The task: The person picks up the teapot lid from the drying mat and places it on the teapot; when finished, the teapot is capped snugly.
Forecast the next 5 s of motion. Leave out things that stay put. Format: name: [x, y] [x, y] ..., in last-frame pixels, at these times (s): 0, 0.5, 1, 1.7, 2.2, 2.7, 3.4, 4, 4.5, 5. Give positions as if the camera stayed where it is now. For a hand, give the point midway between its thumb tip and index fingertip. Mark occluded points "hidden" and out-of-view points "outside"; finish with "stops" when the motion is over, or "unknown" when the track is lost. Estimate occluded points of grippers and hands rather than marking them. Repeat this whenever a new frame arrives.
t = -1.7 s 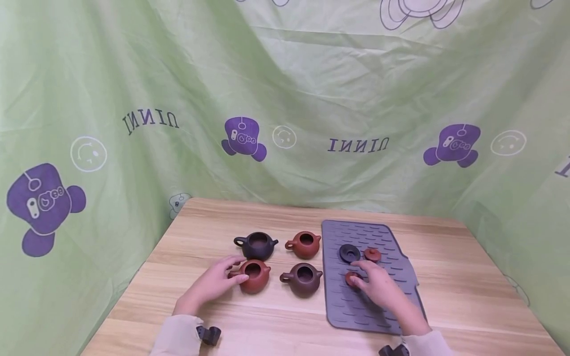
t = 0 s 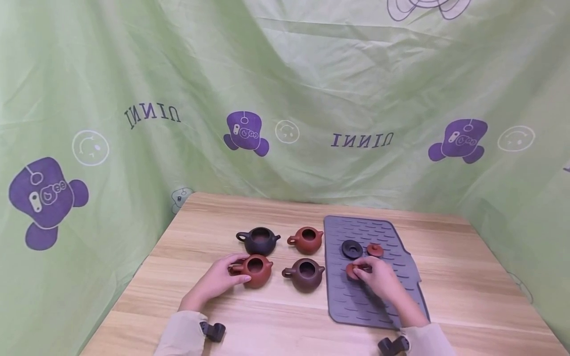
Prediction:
red clay teapot lid: [354, 271] [348, 263] [321, 254] [271, 254] [257, 261] stops
left hand: [250, 268] [250, 269] [250, 270] [250, 270] [250, 270] [250, 270] [250, 270] [252, 262] [266, 256] [285, 262]
right hand: [355, 270] [348, 262] [321, 253] [270, 253] [255, 259] [251, 263] [251, 265] [257, 259] [290, 251] [345, 254]

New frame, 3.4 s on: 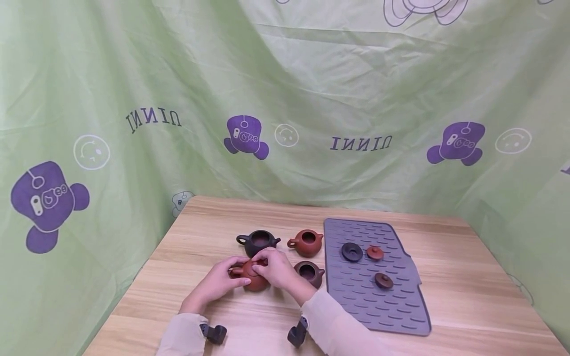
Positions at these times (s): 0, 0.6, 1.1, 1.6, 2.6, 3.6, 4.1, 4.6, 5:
brown clay teapot lid: [384, 281] [384, 281] [384, 281] [384, 281] [383, 281] [383, 280] [381, 277] [365, 268] [344, 263]
left hand: [250, 273] [252, 265] [266, 259] [285, 264] [306, 272] stops
right hand: [251, 268] [257, 262] [290, 254] [345, 257] [390, 280] [387, 281] [384, 277] [368, 268] [346, 264]

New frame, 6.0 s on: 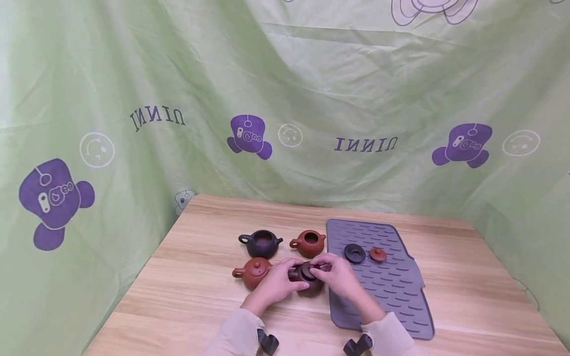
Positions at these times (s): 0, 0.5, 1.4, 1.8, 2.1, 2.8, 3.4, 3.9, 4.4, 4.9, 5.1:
black teapot lid: [354, 253] [354, 253] [354, 253] [354, 253] [354, 253] [354, 253] [354, 253] [353, 253] [354, 253] [349, 249] [344, 245]
left hand: [307, 274] [307, 274] [307, 272] [297, 256] [282, 247] [253, 236] [253, 239] stops
right hand: [311, 270] [308, 272] [317, 265] [333, 257] [346, 252] [360, 249] [357, 251] [356, 252] [357, 253] [352, 249] [347, 245]

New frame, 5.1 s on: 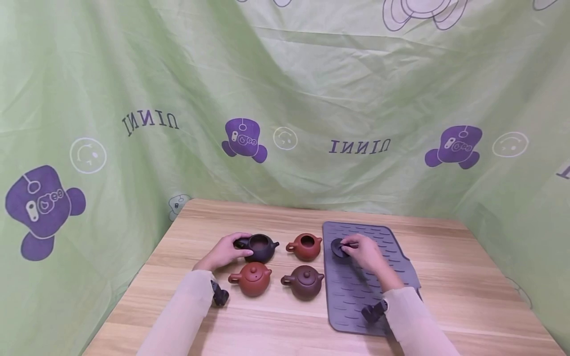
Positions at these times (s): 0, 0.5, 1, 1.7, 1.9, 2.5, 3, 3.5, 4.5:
black teapot lid: [340, 247] [316, 239] [288, 237] [265, 238] [262, 239] [258, 241] [258, 243] [258, 243] hidden
left hand: [251, 245] [252, 246] [252, 246] [252, 246] [252, 246] [252, 245] [252, 245] [252, 246] [277, 235]
right hand: [343, 248] [318, 239] [289, 238] [265, 238] [262, 239] [258, 241] [257, 241] [259, 241] [323, 234]

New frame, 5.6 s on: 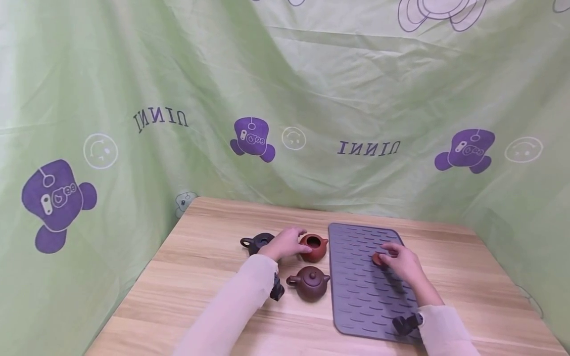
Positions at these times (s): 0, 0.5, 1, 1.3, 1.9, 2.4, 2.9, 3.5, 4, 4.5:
red clay teapot lid: [380, 259] [381, 259] [380, 259] [380, 258] [366, 249] [346, 242] [326, 237] [312, 240] stops
right hand: [383, 253] [383, 256] [380, 258] [380, 258] [367, 247] [346, 240] [325, 235] [312, 239] stops

